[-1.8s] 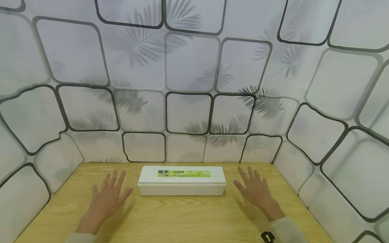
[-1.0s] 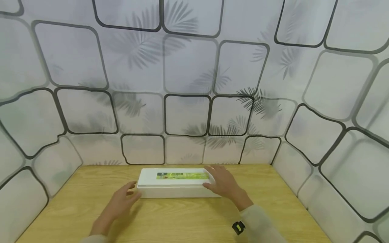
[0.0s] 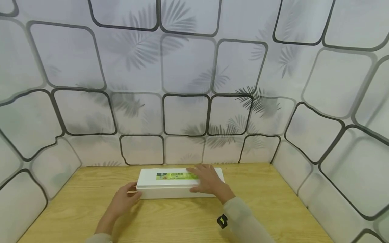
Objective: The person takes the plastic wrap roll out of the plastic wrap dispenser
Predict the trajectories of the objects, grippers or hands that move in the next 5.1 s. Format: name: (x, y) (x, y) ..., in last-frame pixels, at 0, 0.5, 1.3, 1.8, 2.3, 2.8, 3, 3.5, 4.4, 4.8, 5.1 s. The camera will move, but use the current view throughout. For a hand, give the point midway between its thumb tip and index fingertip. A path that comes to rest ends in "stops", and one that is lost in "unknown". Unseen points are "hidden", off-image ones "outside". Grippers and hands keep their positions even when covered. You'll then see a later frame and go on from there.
white dispenser lid with green label: (181, 178) (181, 178) (180, 178) (182, 176) (186, 176) (190, 176) (192, 176) (198, 177) (211, 181) (216, 179) (223, 176)
right hand: (188, 179) (183, 180) (181, 182) (181, 181) (185, 182) (190, 182) (191, 181) (197, 182) (209, 186) (214, 183) (221, 180)

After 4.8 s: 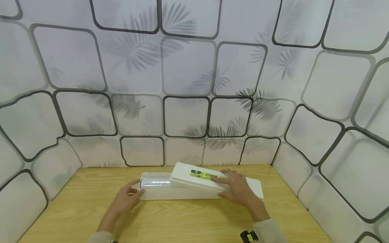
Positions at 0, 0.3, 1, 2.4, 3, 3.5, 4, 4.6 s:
white dispenser lid with green label: (216, 180) (223, 178) (236, 177) (260, 178) (264, 181) (271, 184) (264, 184) (256, 181)
right hand: (214, 185) (220, 182) (232, 179) (254, 180) (259, 181) (264, 182) (258, 184) (252, 182)

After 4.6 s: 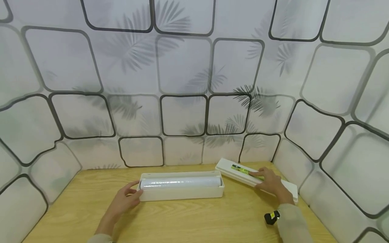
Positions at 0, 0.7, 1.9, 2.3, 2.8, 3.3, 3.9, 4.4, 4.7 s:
right hand: (252, 180) (250, 177) (242, 172) (226, 172) (209, 175) (204, 180) (202, 182) stops

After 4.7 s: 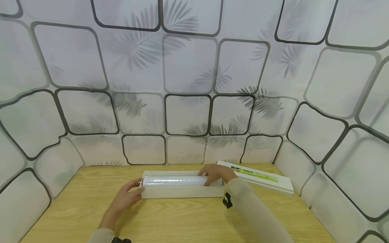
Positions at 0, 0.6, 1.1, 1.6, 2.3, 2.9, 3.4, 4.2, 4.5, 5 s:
plastic wrap roll: (182, 182) (182, 181) (182, 180) (182, 179) (184, 178) (190, 177) (192, 179) (200, 185) (205, 186) (215, 187)
right hand: (201, 181) (200, 181) (199, 178) (198, 177) (202, 175) (208, 175) (212, 179) (222, 185) (227, 185) (237, 187)

